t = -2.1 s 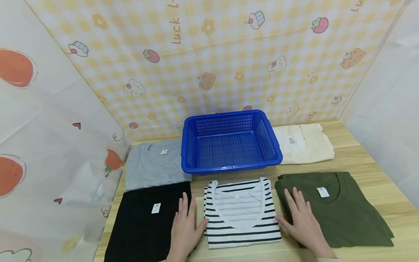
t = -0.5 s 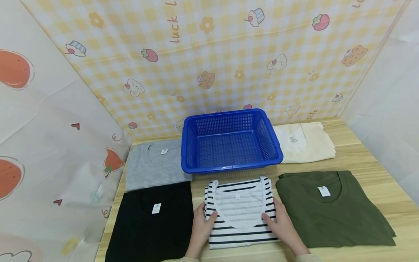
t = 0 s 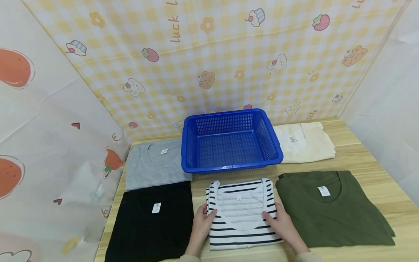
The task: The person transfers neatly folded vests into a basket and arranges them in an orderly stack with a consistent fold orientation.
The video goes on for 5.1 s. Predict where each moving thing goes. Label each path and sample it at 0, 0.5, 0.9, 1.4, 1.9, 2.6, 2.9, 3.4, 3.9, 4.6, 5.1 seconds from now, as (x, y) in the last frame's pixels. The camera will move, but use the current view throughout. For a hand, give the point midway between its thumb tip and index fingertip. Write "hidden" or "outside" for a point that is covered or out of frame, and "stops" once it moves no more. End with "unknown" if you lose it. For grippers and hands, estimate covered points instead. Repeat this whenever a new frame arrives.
black-and-white striped vest: (242, 215) (242, 216) (242, 217) (242, 218) (242, 218) (241, 217) (240, 216) (240, 216) (239, 212) (238, 197) (236, 181)
left hand: (210, 208) (211, 211) (211, 212) (212, 211) (212, 211) (209, 211) (207, 210) (206, 209) (204, 206) (204, 192) (202, 174)
right hand: (266, 208) (266, 209) (264, 212) (263, 212) (263, 210) (265, 210) (266, 208) (266, 207) (267, 202) (267, 186) (263, 170)

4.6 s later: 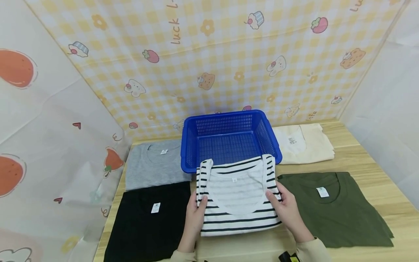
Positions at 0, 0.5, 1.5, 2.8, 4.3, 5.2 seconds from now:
black-and-white striped vest: (237, 197) (235, 182) (232, 162) (229, 145) stops
left hand: (203, 192) (201, 174) (201, 154) (201, 137) stops
right hand: (266, 187) (262, 170) (255, 148) (251, 132) (242, 129) (242, 134)

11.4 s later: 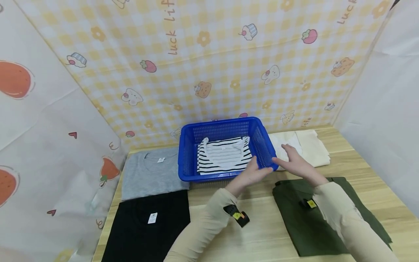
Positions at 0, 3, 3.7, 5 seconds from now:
left hand: (262, 162) (288, 200) stops

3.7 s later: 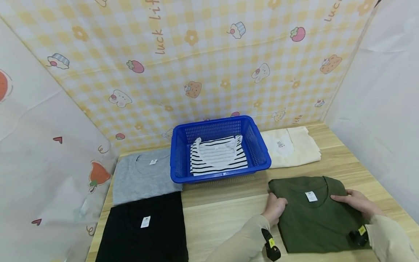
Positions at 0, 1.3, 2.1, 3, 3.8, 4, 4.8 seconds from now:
olive green folded vest: (320, 213) (319, 213) (319, 211) (321, 207) (322, 200) (319, 196) (301, 183)
left hand: (280, 199) (281, 198) (279, 197) (279, 191) (280, 185) (278, 180) (262, 165)
right hand: (336, 197) (339, 190) (341, 191) (341, 186) (343, 177) (342, 172) (322, 160)

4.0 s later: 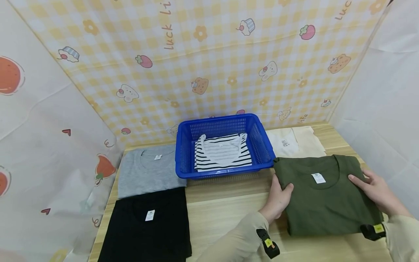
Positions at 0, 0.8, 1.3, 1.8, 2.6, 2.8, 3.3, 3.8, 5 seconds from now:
olive green folded vest: (325, 195) (307, 182) (292, 173) (278, 165) (260, 157) (256, 155) (245, 153) (238, 147) (224, 144)
left hand: (283, 178) (267, 162) (255, 154) (242, 149) (226, 141) (222, 140) (211, 138) (204, 134) (192, 132)
right hand: (348, 172) (327, 160) (313, 153) (300, 146) (283, 137) (279, 134) (268, 130) (259, 127) (246, 123)

